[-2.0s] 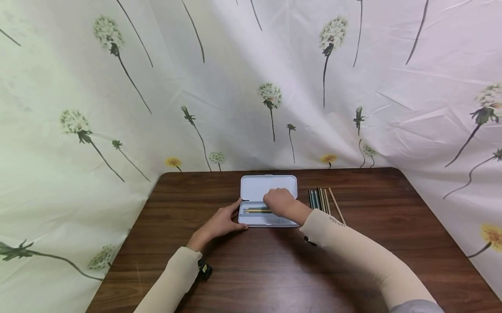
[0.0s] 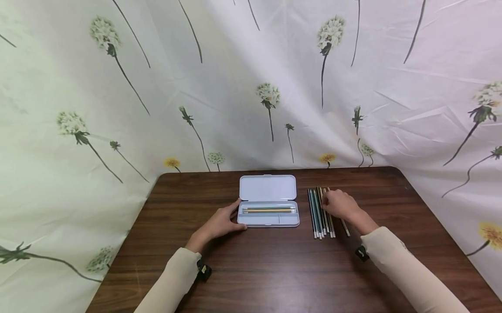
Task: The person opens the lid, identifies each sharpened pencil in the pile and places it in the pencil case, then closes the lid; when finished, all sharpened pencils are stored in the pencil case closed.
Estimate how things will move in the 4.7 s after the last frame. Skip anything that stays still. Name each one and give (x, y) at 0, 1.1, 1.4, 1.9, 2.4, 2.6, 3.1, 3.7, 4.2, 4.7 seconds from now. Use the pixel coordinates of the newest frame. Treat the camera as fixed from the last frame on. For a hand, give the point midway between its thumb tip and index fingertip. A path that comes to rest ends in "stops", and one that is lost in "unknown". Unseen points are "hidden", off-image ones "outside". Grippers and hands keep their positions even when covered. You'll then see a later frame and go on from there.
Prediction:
tan wooden pencil: (325, 215) (323, 210) (322, 205) (308, 194) (288, 192) (281, 193) (272, 199) (268, 205) stops
right hand: (312, 205) (315, 207) (313, 205) (299, 196) (280, 193) (275, 194) (266, 198) (257, 203) stops

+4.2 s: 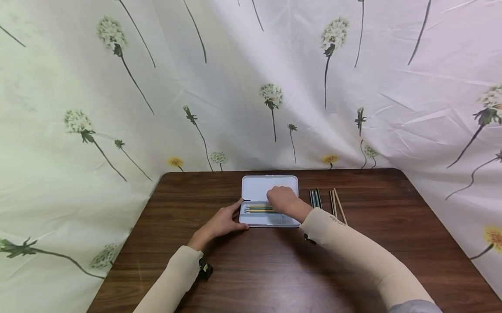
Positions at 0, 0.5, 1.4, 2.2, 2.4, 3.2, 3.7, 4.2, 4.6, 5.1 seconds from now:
green pencil: (317, 200) (317, 200) (317, 200) (317, 200) (321, 214) (323, 213) (323, 209) (314, 204) (305, 199) (296, 192)
right hand: (261, 202) (261, 204) (296, 196) (310, 209) (311, 211) (314, 209) (313, 208) (305, 203) (297, 197) (288, 193)

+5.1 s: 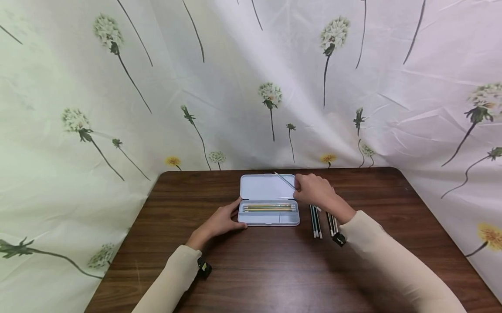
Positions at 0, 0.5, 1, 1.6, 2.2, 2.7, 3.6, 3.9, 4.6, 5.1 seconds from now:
green pencil: (298, 191) (279, 189) (270, 192) (267, 200) stops
right hand: (287, 192) (272, 191) (260, 192) (256, 200) (257, 199) (258, 200) (282, 196) (295, 201) (307, 209) (309, 209)

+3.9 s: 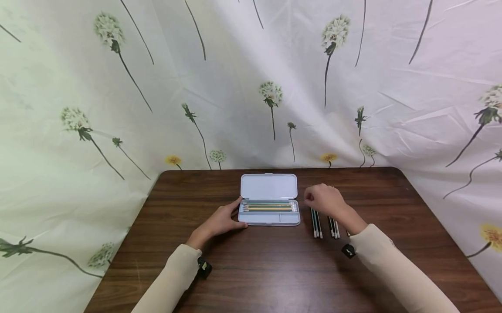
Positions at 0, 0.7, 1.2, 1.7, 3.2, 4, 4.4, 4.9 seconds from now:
teal pencil: (318, 217) (318, 217) (317, 213) (317, 212) (308, 201) (288, 192) (280, 193) (276, 197)
right hand: (295, 201) (307, 209) (309, 209) (309, 209) (297, 198) (279, 194) (271, 193) (266, 196)

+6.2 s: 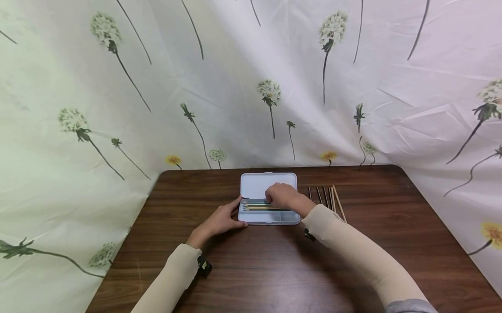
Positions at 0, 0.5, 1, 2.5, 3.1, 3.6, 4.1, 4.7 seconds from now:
right hand: (259, 204) (259, 203) (264, 189) (261, 185) (264, 205) (256, 218) stops

